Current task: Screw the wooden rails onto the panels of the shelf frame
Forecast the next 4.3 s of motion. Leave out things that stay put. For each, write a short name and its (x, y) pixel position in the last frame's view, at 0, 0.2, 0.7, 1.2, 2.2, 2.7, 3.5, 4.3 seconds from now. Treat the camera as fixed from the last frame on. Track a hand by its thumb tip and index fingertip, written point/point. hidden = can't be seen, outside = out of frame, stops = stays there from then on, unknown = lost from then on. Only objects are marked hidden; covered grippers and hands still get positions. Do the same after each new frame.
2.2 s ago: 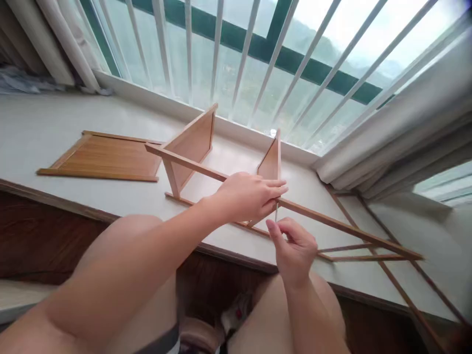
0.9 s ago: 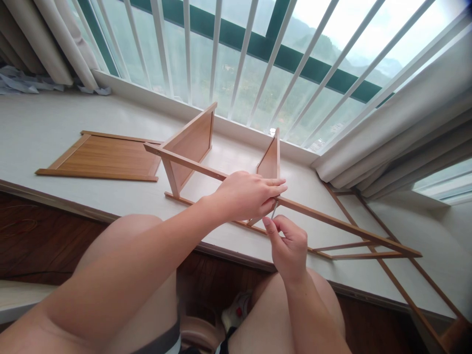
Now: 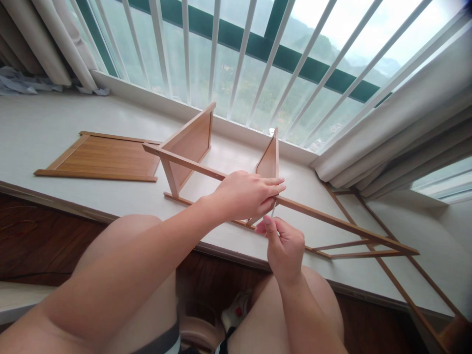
right hand: (266, 220)/(260, 234) (282, 216)/(264, 228) (282, 220)/(269, 236) (268, 217)/(265, 242) (279, 210)/(278, 236) (278, 216)/(276, 232) (279, 216)/(270, 230) (271, 220)/(268, 234)

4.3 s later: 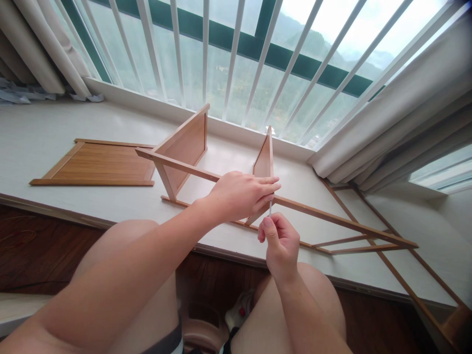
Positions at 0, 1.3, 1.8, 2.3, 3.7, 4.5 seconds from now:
small silver hex key: (270, 209) (266, 218) (264, 216) (272, 209) (270, 207) (273, 210)
right hand: (267, 219)/(265, 234) (267, 230)/(254, 237) (261, 228)/(262, 245) (269, 221)/(269, 239) (267, 218)/(265, 237) (271, 221)/(277, 235)

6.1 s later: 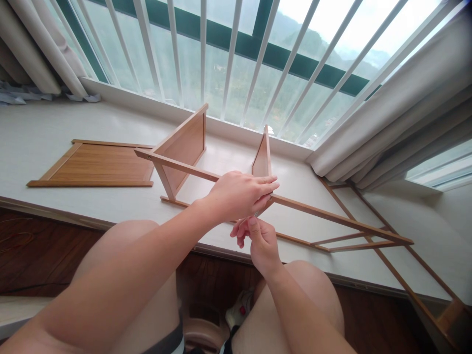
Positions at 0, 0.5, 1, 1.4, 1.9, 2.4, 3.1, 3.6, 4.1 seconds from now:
right hand: (252, 218)/(240, 239) (261, 223)/(259, 242) (272, 219)/(270, 237) (268, 219)/(270, 236) (264, 219)/(272, 236) (265, 219)/(274, 237) (264, 219)/(273, 238) (266, 218)/(278, 235) (265, 218)/(272, 234)

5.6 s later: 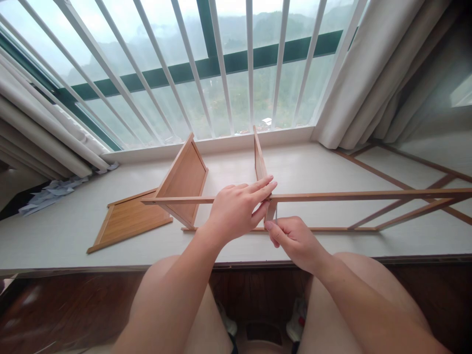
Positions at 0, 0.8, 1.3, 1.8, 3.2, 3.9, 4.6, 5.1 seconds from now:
small silver hex key: (277, 212) (274, 210) (272, 209) (272, 206) hidden (271, 221) (268, 212) (271, 213)
left hand: (266, 202)/(278, 186) (268, 203)/(279, 187) (268, 203)/(278, 187) (269, 206)/(278, 185) (268, 201)/(279, 188) (267, 215)/(274, 221) (269, 208)/(262, 229) (271, 208)/(276, 212)
right hand: (266, 223)/(280, 247) (265, 222)/(284, 245) (265, 219)/(286, 243) (272, 215)/(299, 234) (272, 205)/(280, 234) unknown

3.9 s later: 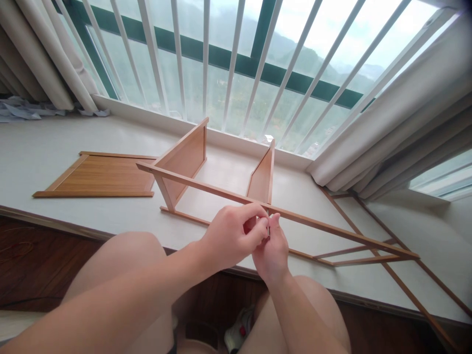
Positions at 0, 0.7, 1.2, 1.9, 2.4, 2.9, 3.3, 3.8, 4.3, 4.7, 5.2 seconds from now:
small silver hex key: (269, 228) (265, 219) (266, 221) stops
left hand: (268, 222)/(271, 230) (269, 216)/(255, 233) (271, 216)/(271, 222) (268, 214)/(271, 220) (269, 215)/(271, 221) (269, 214)/(270, 220) (269, 213)/(269, 220) (271, 214)/(268, 223) (267, 212)/(271, 220) stops

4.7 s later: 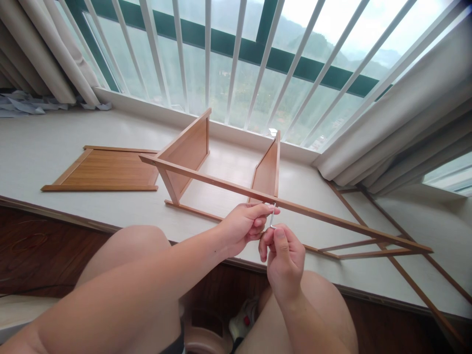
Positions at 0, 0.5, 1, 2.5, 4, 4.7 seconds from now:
right hand: (280, 231)/(267, 244) (281, 229)/(270, 245) (280, 228)/(263, 229) (277, 229)/(263, 239) stops

